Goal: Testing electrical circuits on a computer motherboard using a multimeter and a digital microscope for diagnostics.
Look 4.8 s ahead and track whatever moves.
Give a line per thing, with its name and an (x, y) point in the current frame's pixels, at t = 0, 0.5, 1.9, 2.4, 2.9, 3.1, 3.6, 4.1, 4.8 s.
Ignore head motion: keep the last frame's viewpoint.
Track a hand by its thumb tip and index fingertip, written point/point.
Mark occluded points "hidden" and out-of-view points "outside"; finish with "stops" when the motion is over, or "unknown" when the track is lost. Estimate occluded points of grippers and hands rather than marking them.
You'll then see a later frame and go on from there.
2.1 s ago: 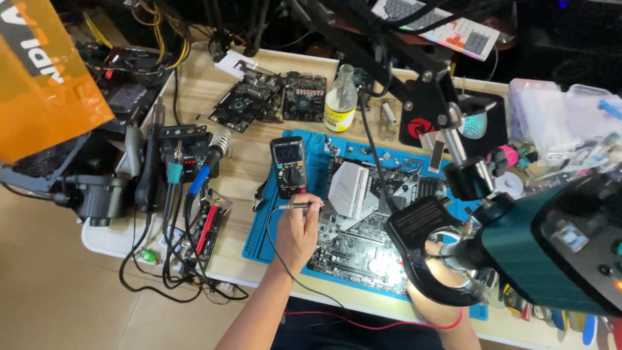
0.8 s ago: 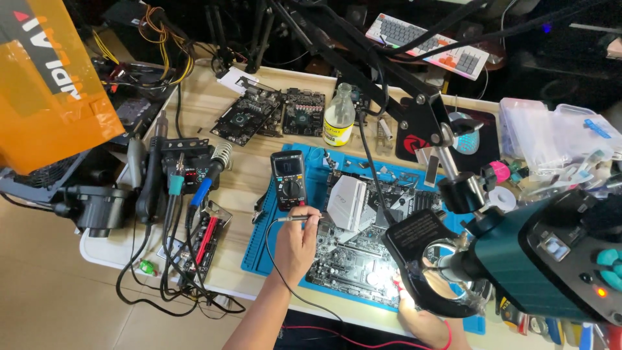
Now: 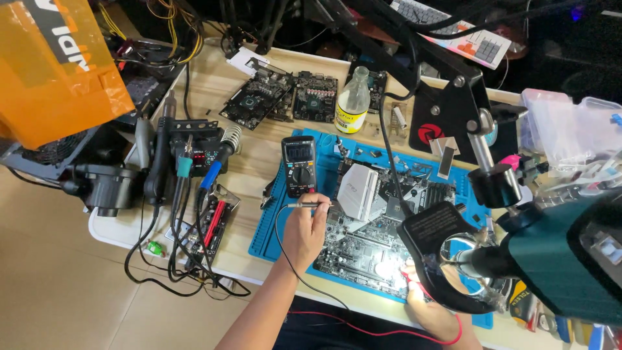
right hand: (418, 280)/(407, 269) (419, 279)/(415, 284) (431, 266)/(443, 274) (419, 274)/(421, 288) (417, 278)/(414, 274) (416, 280)/(411, 273) (415, 280)/(412, 268) (412, 279)/(411, 267) (422, 275)/(417, 281)

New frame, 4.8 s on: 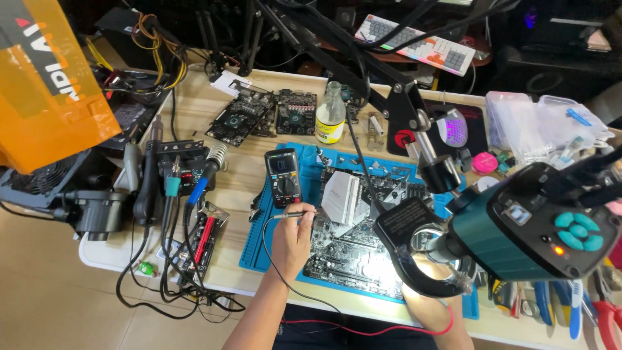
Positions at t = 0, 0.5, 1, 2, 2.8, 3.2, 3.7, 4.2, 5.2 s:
red multimeter probe: hidden hidden hidden (354, 268) (446, 278) (466, 300) (452, 304) stops
right hand: (409, 272)/(405, 279) (415, 268)/(410, 270) (405, 272)/(403, 268) (344, 269)/(344, 260) (428, 277)/(433, 262) (456, 291)/(451, 285) (442, 299)/(443, 296) stops

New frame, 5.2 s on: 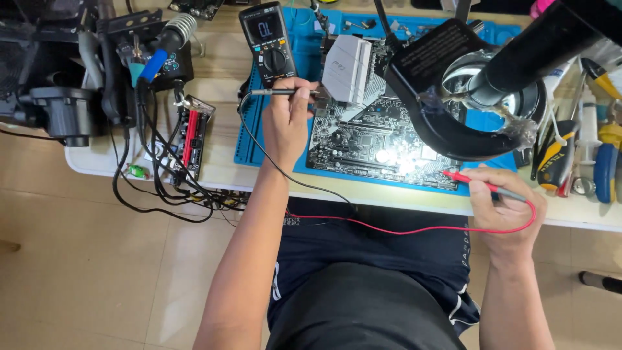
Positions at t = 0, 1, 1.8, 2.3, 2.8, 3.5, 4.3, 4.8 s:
right hand: (476, 179)/(471, 178) (474, 181)/(470, 177) (464, 182)/(468, 180) (463, 184)/(467, 182) (476, 176)/(475, 175) (471, 179)/(473, 179) (469, 180)/(472, 183) (470, 184)/(468, 183)

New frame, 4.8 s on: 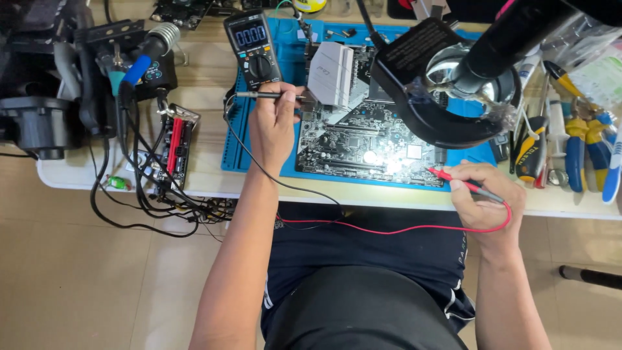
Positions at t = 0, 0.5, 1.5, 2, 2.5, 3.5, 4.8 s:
right hand: (453, 179)/(452, 178) (454, 181)/(451, 179) (449, 180)/(451, 181) (465, 171)/(457, 164) (453, 174)/(456, 170) (447, 179)/(448, 178) (450, 179)/(450, 181)

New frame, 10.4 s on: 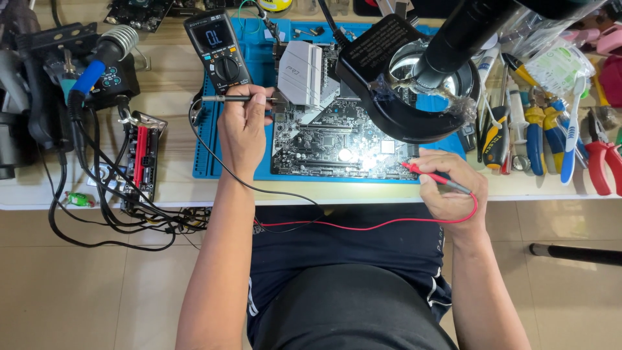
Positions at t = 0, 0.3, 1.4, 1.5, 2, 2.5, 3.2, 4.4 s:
black multimeter probe: (237, 98) (236, 98) (237, 99) (237, 99) (243, 95) (242, 98) (243, 115) (401, 125)
red multimeter probe: (435, 177) (436, 177) (458, 284) (474, 331) (462, 293) (451, 259) (414, 166) (417, 158)
left hand: (258, 95)/(264, 94) (258, 94)/(263, 93) (262, 96)/(265, 95) (263, 96)/(265, 95) (266, 94)/(271, 92) (266, 96)/(270, 96) (258, 103)/(270, 105) (444, 85)/(429, 40)
right hand: (420, 170)/(421, 174) (420, 170)/(420, 174) (458, 328)/(436, 326) (445, 332)/(433, 330) (436, 322)/(429, 332) (440, 318)/(442, 311) (414, 164)/(423, 149) (409, 157)/(418, 144)

